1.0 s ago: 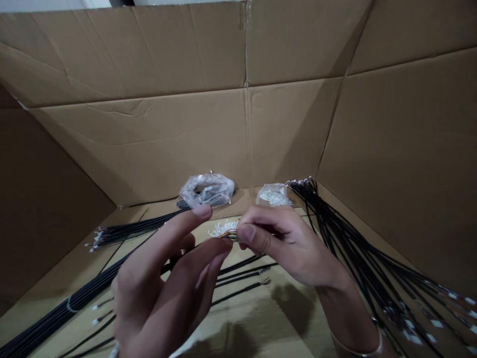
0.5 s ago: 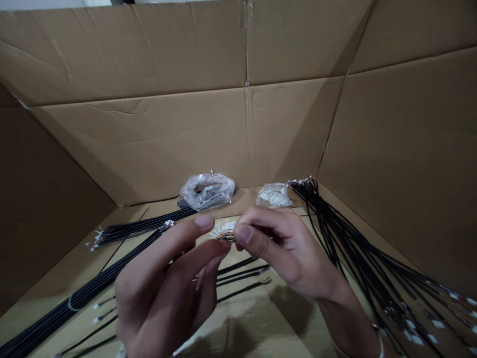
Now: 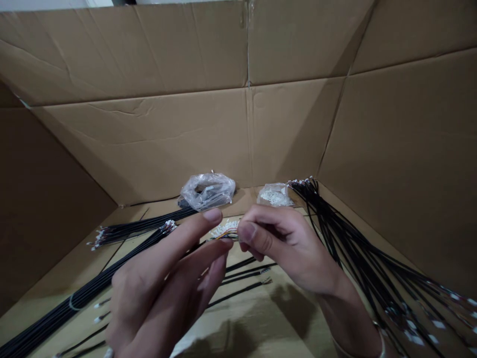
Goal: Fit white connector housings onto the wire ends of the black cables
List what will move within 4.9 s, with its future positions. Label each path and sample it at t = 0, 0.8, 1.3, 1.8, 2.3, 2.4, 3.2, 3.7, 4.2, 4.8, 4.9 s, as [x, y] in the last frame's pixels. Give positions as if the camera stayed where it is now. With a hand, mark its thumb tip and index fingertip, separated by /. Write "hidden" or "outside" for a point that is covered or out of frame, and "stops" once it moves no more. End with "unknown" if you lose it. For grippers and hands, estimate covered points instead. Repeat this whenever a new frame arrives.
black cable with colored wire ends: [229, 236] [228, 236] [223, 237] [222, 235] [223, 229] [225, 229] [223, 233] [223, 228] [223, 228] stops
left hand: [210, 258]/[223, 239] [211, 252]/[226, 247] [212, 242]/[221, 243] [205, 247]/[218, 248] [205, 235]/[225, 235] [206, 237]/[226, 238] [202, 244]/[225, 241] [204, 232]/[222, 239] [203, 233]/[224, 240] [211, 235]/[226, 239] [214, 235]/[227, 239]
right hand: [232, 229]/[243, 258] [227, 234]/[248, 261] [225, 231]/[242, 258] [227, 233]/[239, 262] [222, 236]/[243, 258] [221, 235]/[241, 256] [222, 237]/[236, 259] [226, 224]/[233, 254] [224, 234]/[234, 256] [228, 225]/[237, 253] [231, 221]/[242, 252]

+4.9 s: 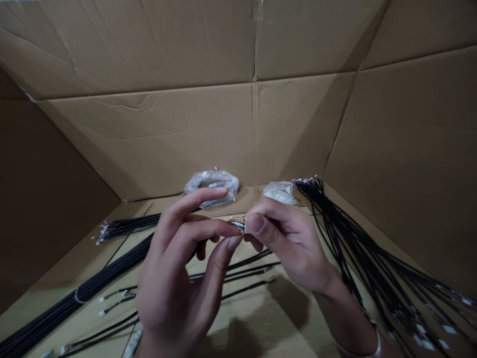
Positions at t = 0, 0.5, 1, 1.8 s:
black cable with colored wire ends: [236, 224] [235, 224] [222, 243] [226, 245]
white connector housing: [246, 226] [247, 225] [256, 236] [251, 233]
left hand: [223, 233]/[237, 237] [222, 231]/[232, 230] [237, 240]/[241, 236] [239, 237]/[233, 257]
right hand: [241, 219]/[253, 251] [240, 219]/[249, 249] [247, 228]/[257, 256] [242, 241]/[236, 240]

